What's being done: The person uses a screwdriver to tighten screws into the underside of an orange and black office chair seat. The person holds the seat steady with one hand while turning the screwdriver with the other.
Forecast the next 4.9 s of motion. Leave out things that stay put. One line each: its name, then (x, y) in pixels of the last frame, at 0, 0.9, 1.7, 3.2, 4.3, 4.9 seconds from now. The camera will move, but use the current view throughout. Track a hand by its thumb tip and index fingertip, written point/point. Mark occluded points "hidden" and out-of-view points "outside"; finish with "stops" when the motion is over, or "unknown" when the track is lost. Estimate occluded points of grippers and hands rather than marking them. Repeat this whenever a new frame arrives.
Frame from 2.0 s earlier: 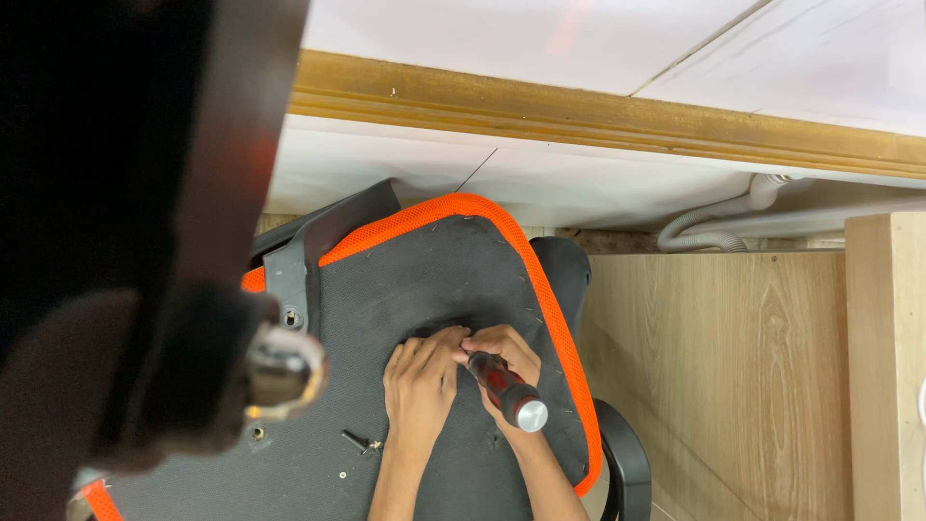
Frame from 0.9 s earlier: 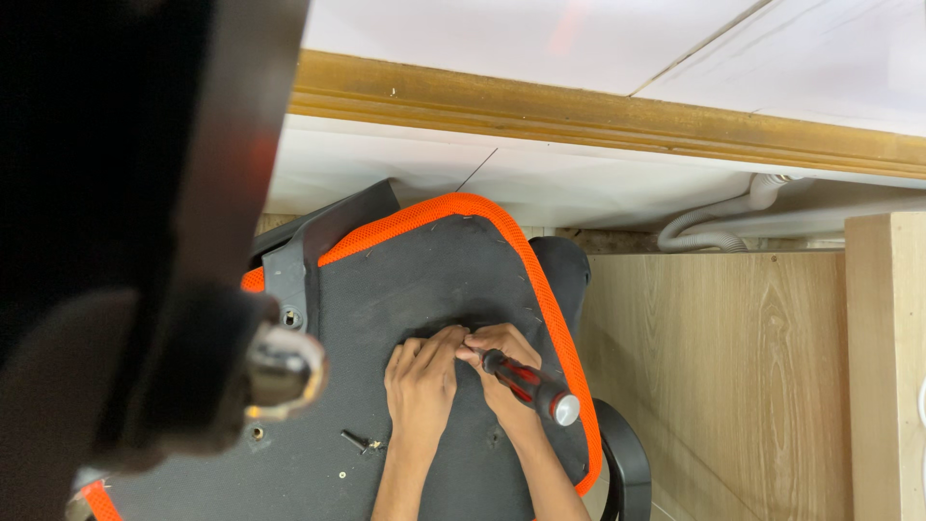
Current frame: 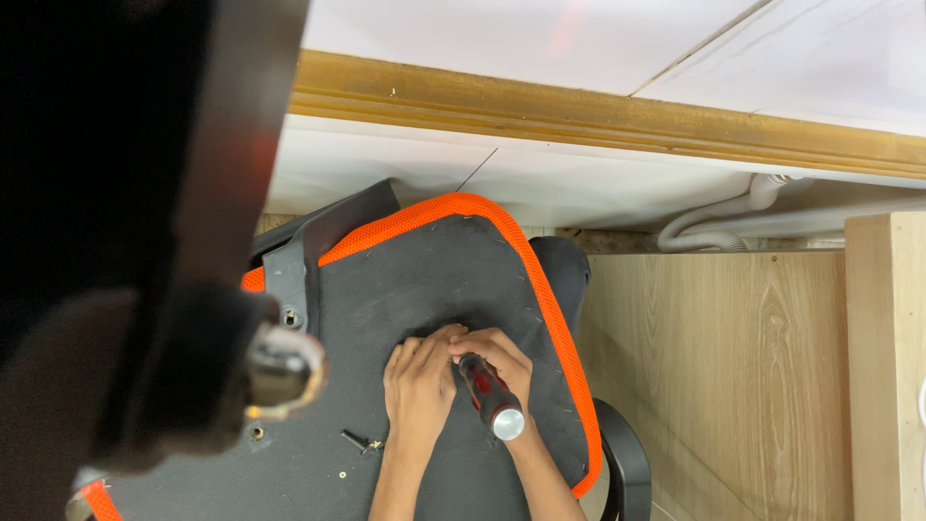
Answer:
red and black screwdriver: (488, 392) (532, 365) (481, 379) (493, 375) (447, 385) (463, 391)
left hand: (442, 348)/(457, 332) (439, 346)/(455, 332) (442, 347)/(452, 327) (437, 347)/(448, 328) (448, 351)/(450, 331) (436, 353)/(441, 350)
right hand: (456, 356)/(453, 345) (464, 344)/(457, 335) (455, 355)/(457, 342) (455, 365)/(455, 335) (443, 364)/(435, 339) (440, 387)/(433, 339)

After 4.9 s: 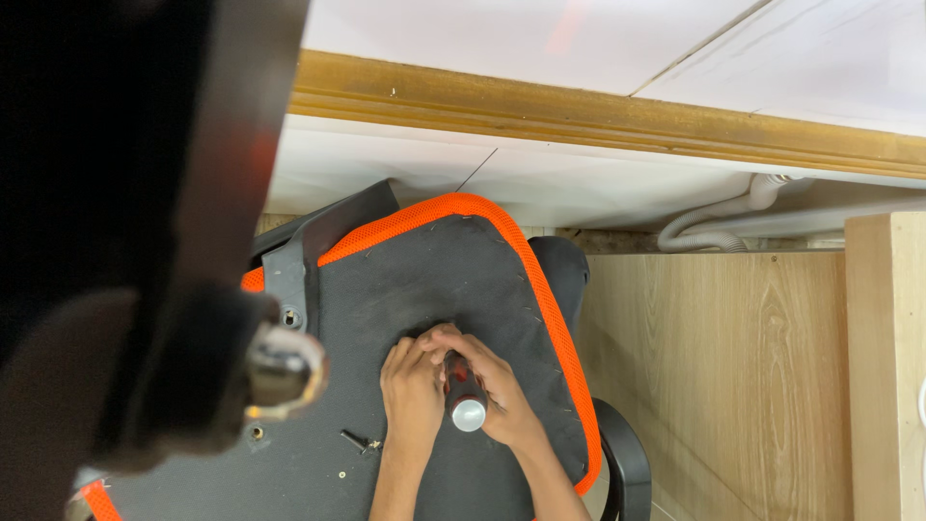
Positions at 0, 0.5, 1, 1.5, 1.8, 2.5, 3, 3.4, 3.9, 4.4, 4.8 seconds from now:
red and black screwdriver: (463, 391) (473, 389) (469, 385) (470, 391) (478, 384) (492, 385) (478, 400) (495, 393) (468, 393) (463, 368) (491, 362)
left hand: (437, 353)/(442, 350) (442, 354)/(446, 338) (441, 352)/(447, 331) (438, 356)/(443, 332) (447, 356)/(447, 334) (452, 358)/(453, 340) (447, 360)/(443, 364) (448, 358)/(451, 337) (438, 358)/(446, 344) (446, 357)/(444, 348) (449, 354)/(450, 336)
right hand: (440, 387)/(433, 339) (441, 373)/(443, 348) (453, 379)/(446, 355) (449, 385)/(440, 354) (450, 371)/(445, 354) (455, 364)/(455, 362) (445, 400)/(442, 353) (457, 362)/(458, 356) (450, 380)/(446, 343) (453, 378)/(437, 345) (461, 352)/(454, 350)

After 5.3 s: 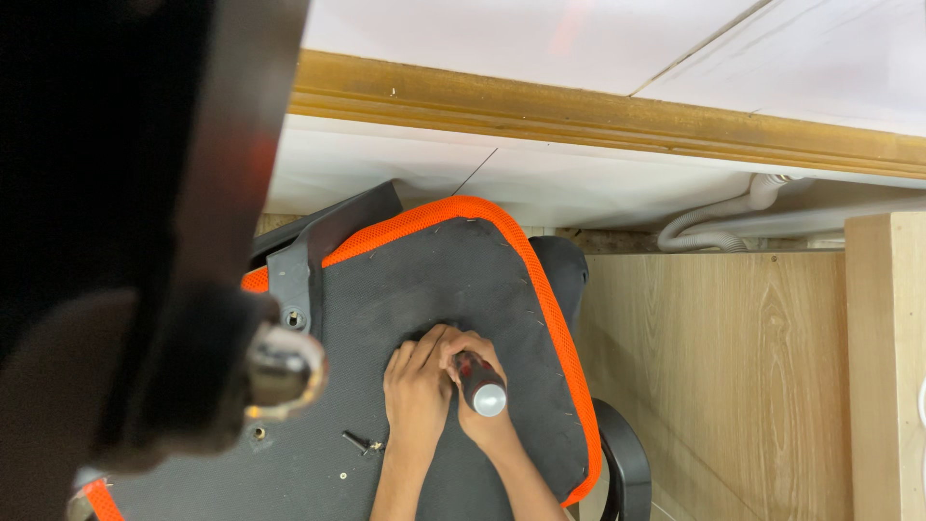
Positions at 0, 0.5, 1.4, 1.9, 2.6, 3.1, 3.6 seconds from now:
red and black screwdriver: (479, 382) (495, 381) (529, 327) (519, 344) (489, 340) (475, 349) (393, 473)
orange and black office chair seat: (363, 388) (363, 388) (370, 390) (386, 389) (390, 388) (390, 388) (399, 391)
left hand: (447, 355)/(448, 339) (453, 356)/(453, 337) (452, 365)/(459, 348) (457, 385)/(463, 365) (413, 414)/(416, 390) (374, 452)/(366, 434) (347, 446)/(349, 431)
right hand: (449, 364)/(448, 351) (458, 359)/(458, 355) (506, 362)/(492, 343) (489, 377)/(482, 354) (471, 381)/(461, 362) (463, 388)/(452, 370) (364, 474)/(360, 475)

